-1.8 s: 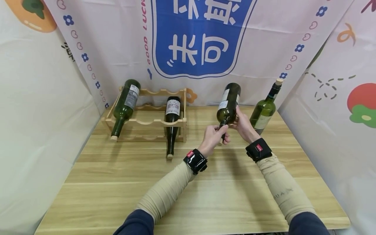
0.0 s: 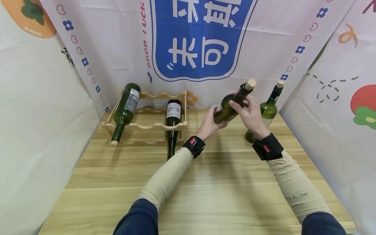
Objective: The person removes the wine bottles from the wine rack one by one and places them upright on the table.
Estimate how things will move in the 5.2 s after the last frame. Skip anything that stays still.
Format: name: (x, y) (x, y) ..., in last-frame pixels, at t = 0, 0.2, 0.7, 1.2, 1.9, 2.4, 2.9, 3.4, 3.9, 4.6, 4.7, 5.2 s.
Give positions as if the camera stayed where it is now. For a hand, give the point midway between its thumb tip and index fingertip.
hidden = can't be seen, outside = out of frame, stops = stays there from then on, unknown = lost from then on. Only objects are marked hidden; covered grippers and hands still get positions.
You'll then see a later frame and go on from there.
dark olive wine bottle: (230, 106) (233, 108) (236, 113) (246, 117) (263, 119) (271, 122) (270, 126) (269, 129) stops
left hand: (218, 115) (218, 120) (221, 126) (231, 129) (246, 132) (254, 134) (256, 137) (256, 139) (255, 141) (253, 142) (251, 141) (225, 136)
right hand: (227, 98) (230, 94) (234, 99) (245, 102) (263, 103) (271, 105) (270, 110) (268, 113) (266, 113) (265, 117) (266, 119) (262, 154)

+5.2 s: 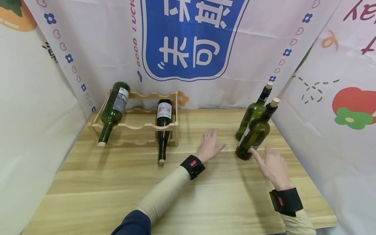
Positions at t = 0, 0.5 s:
left hand: (216, 136) (199, 137)
right hand: (252, 154) (224, 148)

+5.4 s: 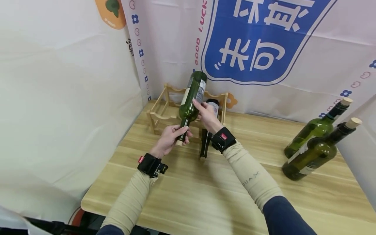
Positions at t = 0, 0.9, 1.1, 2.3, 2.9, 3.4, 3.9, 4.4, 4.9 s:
green wine bottle: (191, 104) (216, 103) (218, 103) (236, 107) (241, 108) (245, 110) (247, 111) (248, 110) (250, 112)
left hand: (184, 129) (210, 129) (212, 130) (230, 133) (235, 134) (238, 135) (240, 135) stops
right hand: (189, 100) (213, 100) (216, 100) (234, 104) (238, 106) (242, 107) (244, 107) (248, 106) (240, 124)

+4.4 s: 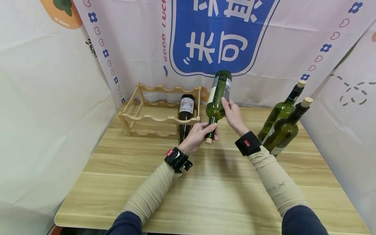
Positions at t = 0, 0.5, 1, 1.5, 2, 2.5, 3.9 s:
green wine bottle: (217, 102) (218, 104) (222, 105) (222, 104) (223, 105) (223, 109) (243, 111)
left hand: (212, 127) (213, 126) (211, 119) (209, 113) (214, 117) (216, 122) (235, 125)
right hand: (217, 98) (211, 117) (209, 112) (215, 101) (219, 89) (221, 88) (244, 89)

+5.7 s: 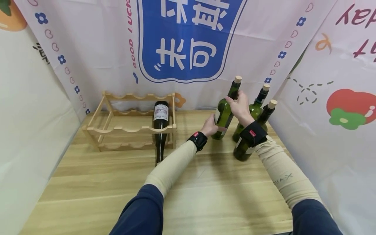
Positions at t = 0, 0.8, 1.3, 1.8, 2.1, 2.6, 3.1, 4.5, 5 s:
left hand: (217, 122) (216, 124) (216, 125) (216, 125) (215, 125) (207, 122) (201, 129) (154, 147) (158, 147)
right hand: (224, 94) (224, 97) (222, 98) (222, 98) (221, 98) (226, 110) (214, 119) (160, 127) (157, 131)

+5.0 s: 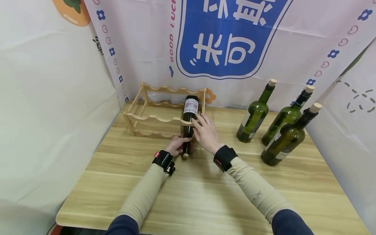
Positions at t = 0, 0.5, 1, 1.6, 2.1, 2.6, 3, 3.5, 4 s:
dark tapered wine bottle with white label: (189, 123) (189, 123) (188, 126) (187, 133) (184, 139) (182, 145) (180, 149) (176, 157) (174, 159)
left hand: (186, 139) (186, 138) (183, 143) (180, 152) (175, 163) (172, 172) (168, 178) (162, 187) (158, 193)
right hand: (188, 123) (188, 124) (191, 122) (189, 136) (180, 135) (178, 141) (175, 146) (171, 152) (170, 155)

